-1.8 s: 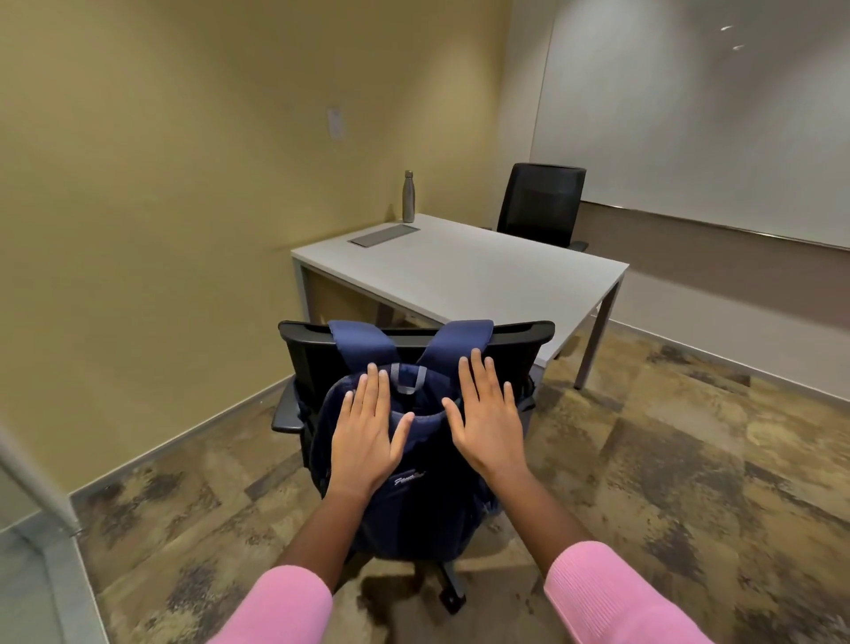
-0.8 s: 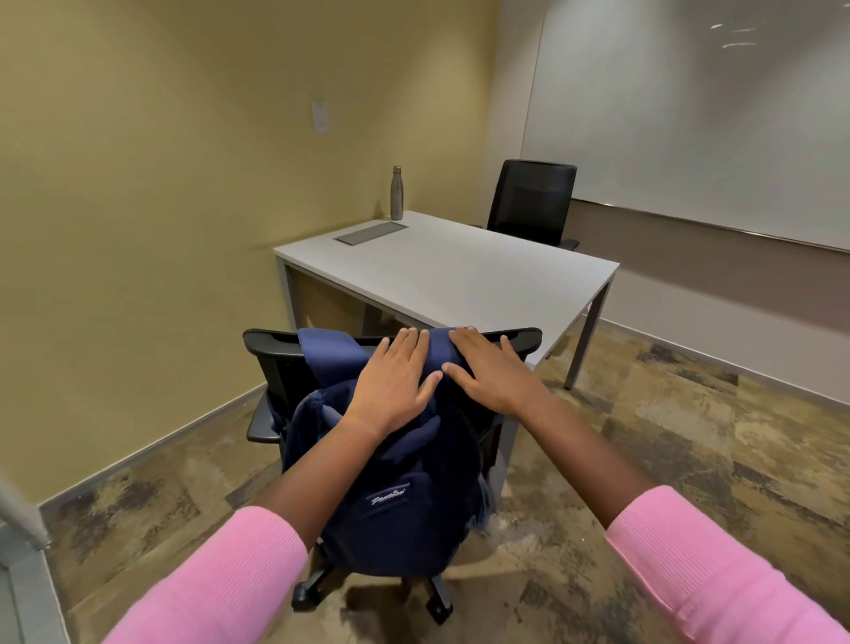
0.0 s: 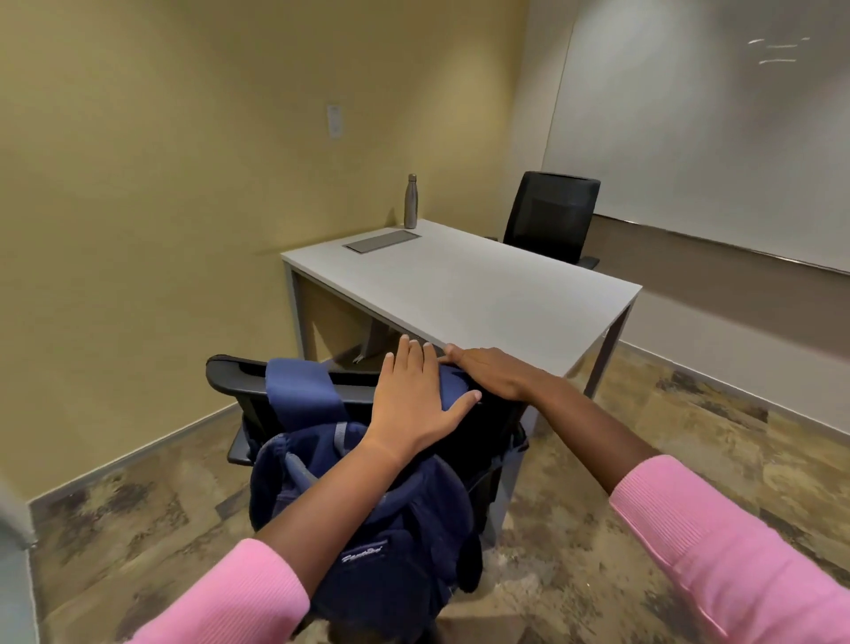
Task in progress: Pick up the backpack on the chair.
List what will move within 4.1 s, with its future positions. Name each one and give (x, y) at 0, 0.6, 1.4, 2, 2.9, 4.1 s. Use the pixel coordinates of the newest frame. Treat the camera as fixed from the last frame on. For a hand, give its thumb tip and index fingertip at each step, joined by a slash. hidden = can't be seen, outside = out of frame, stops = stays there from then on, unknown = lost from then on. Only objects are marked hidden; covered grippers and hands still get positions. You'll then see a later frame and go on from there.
navy blue backpack: (369, 524) (387, 521) (415, 521) (405, 529) (412, 519) (386, 541)
left hand: (478, 389)/(427, 338) (488, 378)/(428, 352) (520, 400)/(471, 374) (545, 371)/(499, 338) (550, 364)/(545, 336) (527, 383)/(546, 334)
right hand: (444, 346)/(432, 361) (430, 344)/(431, 384) (495, 302)/(490, 342) (508, 334)/(524, 366) (559, 351)/(557, 368) (524, 398)/(536, 350)

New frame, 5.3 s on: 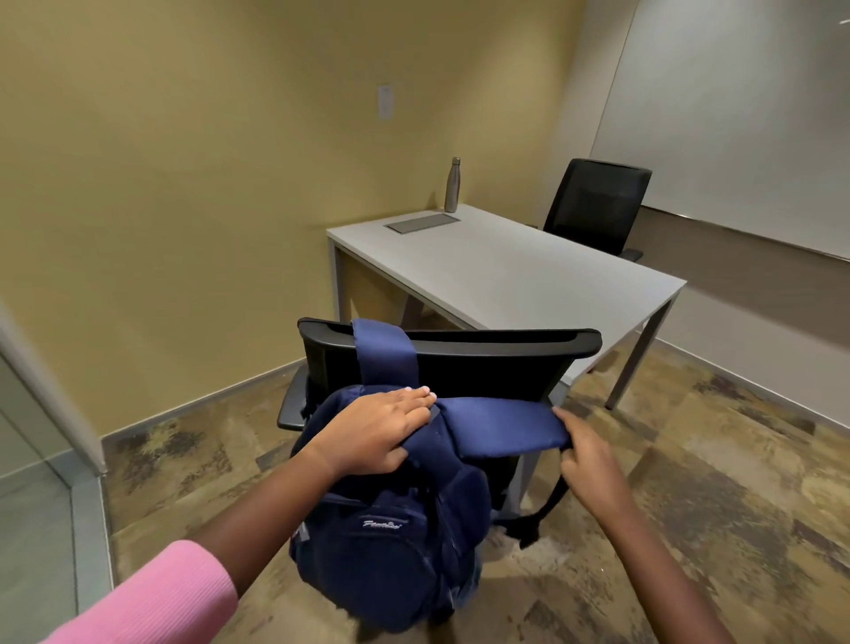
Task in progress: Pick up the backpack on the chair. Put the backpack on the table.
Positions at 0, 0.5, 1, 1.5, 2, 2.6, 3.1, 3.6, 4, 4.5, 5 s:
navy blue backpack: (388, 518) (407, 524) (404, 501) (374, 472) (331, 471) (282, 486) (252, 465) (156, 395) (108, 358) (58, 300) (112, 228)
left hand: (396, 448)/(424, 417) (412, 436)/(428, 417) (413, 400)/(417, 320) (361, 316)/(369, 329) (286, 306)/(308, 320) (273, 437)/(204, 370) (199, 390)/(199, 335) (90, 295)/(96, 255) (0, 243)/outside outside (30, 219)/outside
right hand: (571, 452)/(554, 403) (413, 476)/(449, 396) (463, 430)/(445, 400) (438, 408)/(409, 382) (399, 397)/(372, 370) (341, 399)/(313, 382) (337, 373)/(311, 360) (235, 354)/(296, 299) (194, 334)/(254, 310) (155, 205)/(174, 210) (166, 131)/(186, 141)

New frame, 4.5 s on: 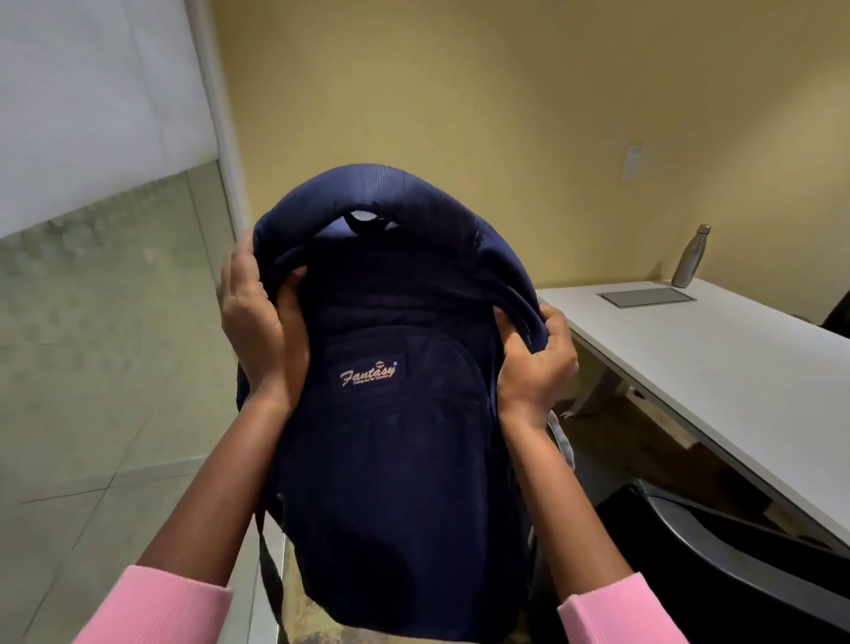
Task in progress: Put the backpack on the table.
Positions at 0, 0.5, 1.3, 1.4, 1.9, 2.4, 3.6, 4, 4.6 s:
navy blue backpack: (392, 412) (425, 316) (489, 258) (492, 248) (522, 234) (563, 206) (596, 222) (594, 233) (595, 237)
left hand: (290, 263)/(251, 227) (361, 296)/(321, 288) (433, 230)/(431, 228) (440, 222)/(436, 222) (488, 207)/(481, 209) (533, 189)/(528, 190) (575, 210)/(571, 211) (573, 218)/(572, 214) (592, 228)/(586, 211)
right hand: (499, 309)/(513, 315) (509, 217)/(522, 228) (565, 204)/(570, 213) (565, 200)/(569, 207) (589, 195)/(591, 200) (623, 172)/(620, 175) (638, 187)/(640, 189) (630, 200)/(632, 201) (629, 213)/(642, 207)

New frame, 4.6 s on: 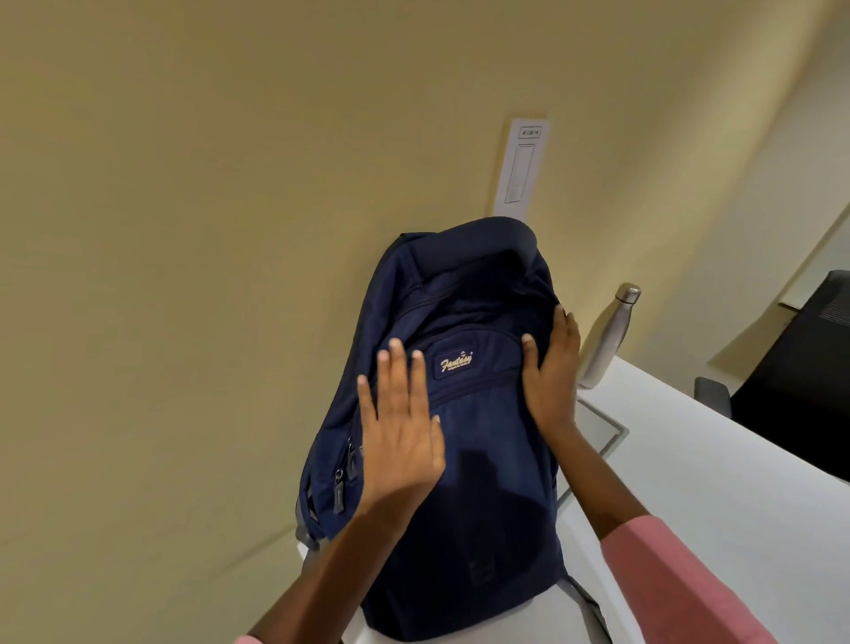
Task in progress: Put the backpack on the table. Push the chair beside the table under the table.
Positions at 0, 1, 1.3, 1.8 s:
left hand: (432, 414)/(406, 351) (462, 572)/(447, 505) outside/(467, 638) outside
right hand: (528, 332)/(556, 305) (495, 556)/(500, 562) outside outside

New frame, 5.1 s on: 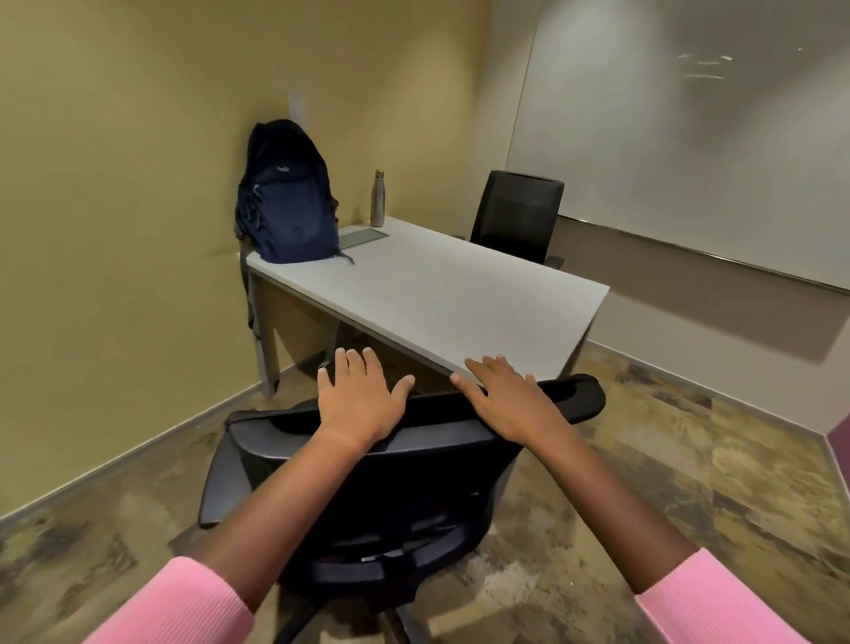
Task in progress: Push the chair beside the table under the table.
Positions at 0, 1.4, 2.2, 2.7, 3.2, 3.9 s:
black office chair: (398, 491) (363, 461) (323, 390) (311, 351) (305, 329) (267, 300)
left hand: (407, 372)/(366, 344) (319, 345)/(319, 355) (282, 283)/(284, 296) (266, 253)/(251, 273) (263, 238)/(271, 251) (241, 206)/(255, 225)
right hand: (453, 376)/(465, 358) (406, 356)/(412, 360) (341, 292)/(357, 305) (327, 264)/(347, 283) (307, 249)/(330, 276) (257, 226)/(271, 254)

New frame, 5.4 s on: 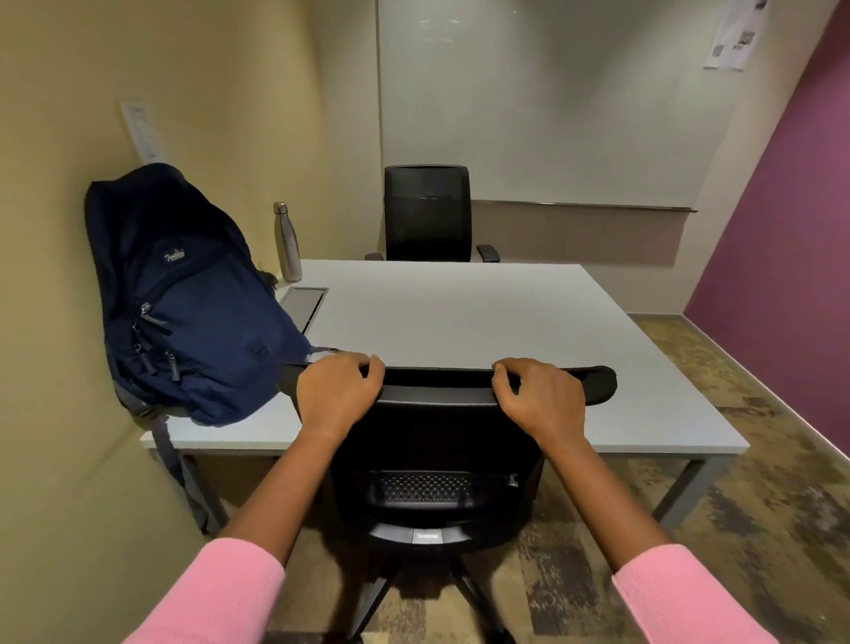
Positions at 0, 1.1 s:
black office chair: (436, 458) (454, 497)
left hand: (368, 351)/(366, 384) (464, 456)/(426, 390)
right hand: (501, 365)/(495, 370) (470, 464)/(495, 399)

